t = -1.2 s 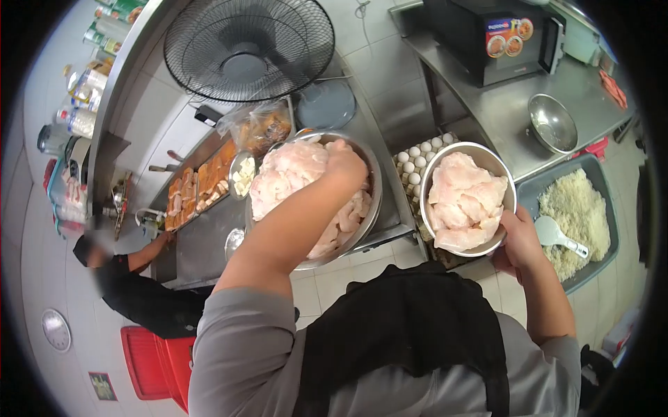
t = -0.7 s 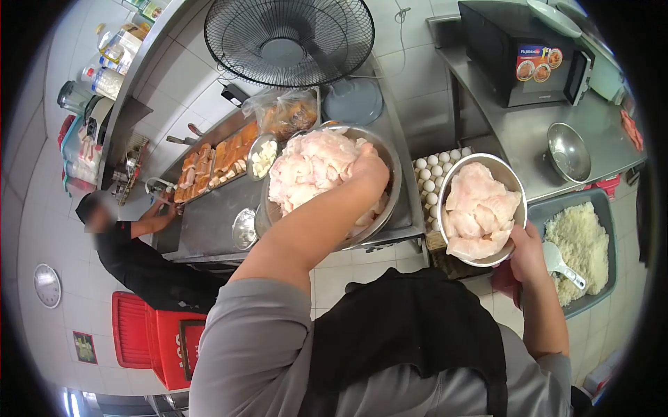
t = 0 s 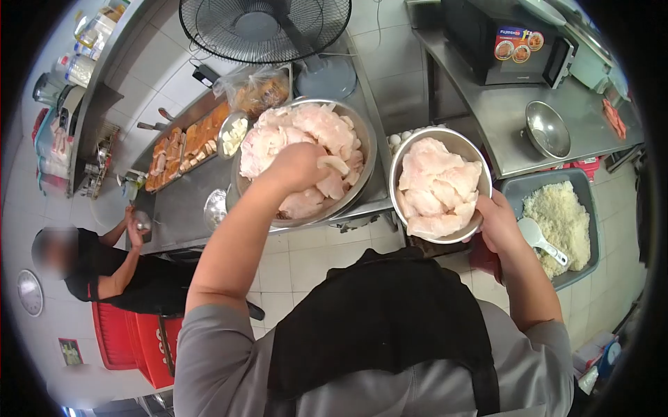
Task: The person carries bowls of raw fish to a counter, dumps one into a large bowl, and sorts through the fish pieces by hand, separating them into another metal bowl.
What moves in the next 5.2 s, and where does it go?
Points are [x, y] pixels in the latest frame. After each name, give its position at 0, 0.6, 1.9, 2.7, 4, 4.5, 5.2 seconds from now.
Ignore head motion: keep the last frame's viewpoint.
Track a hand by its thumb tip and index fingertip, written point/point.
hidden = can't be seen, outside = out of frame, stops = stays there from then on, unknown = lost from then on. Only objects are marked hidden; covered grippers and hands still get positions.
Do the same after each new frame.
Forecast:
small metal bowl of raw fish: [439, 185] [428, 190] [431, 191] [439, 205] [458, 209] [457, 213] [463, 218]
pale raw fish fillet: [331, 175] [328, 179] [331, 147] [415, 197] [434, 202] [435, 205] [441, 211]
left hand: [326, 170]/[323, 162] [325, 179]/[324, 175] [341, 146]/[335, 151] [345, 177]/[342, 170] [330, 141]/[332, 147] [311, 126]/[316, 131] [331, 151]/[318, 145]
right hand: [473, 195]/[461, 191] [462, 198]/[452, 193] [464, 198]/[453, 197] [470, 210]/[460, 208] [489, 217]/[477, 209] [488, 222]/[476, 213] [492, 226]/[483, 219]

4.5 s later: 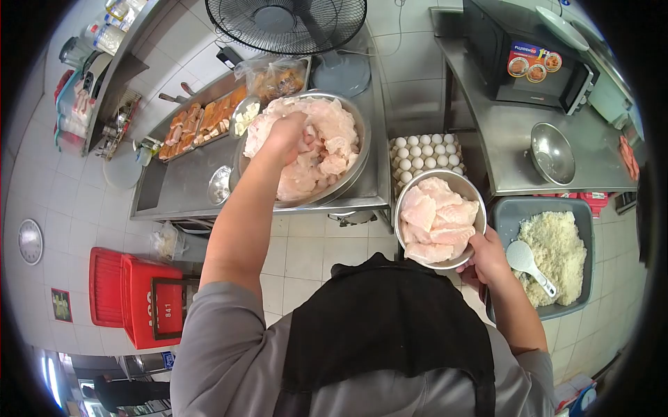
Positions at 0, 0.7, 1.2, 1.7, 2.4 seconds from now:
small metal bowl of raw fish: [439, 220] [444, 226] [439, 235] [418, 239] [414, 239]
pale raw fish fillet: [419, 208] [422, 215] [416, 223] [397, 225] [393, 222]
left hand: [310, 117]/[315, 123] [324, 143]/[316, 136] [317, 136]/[319, 126] [342, 157]/[331, 153] [333, 144]/[325, 144]
right hand: [469, 234]/[459, 223] [472, 238]/[465, 230] [464, 254]/[458, 244] [445, 260]/[440, 249] [442, 260]/[436, 250]

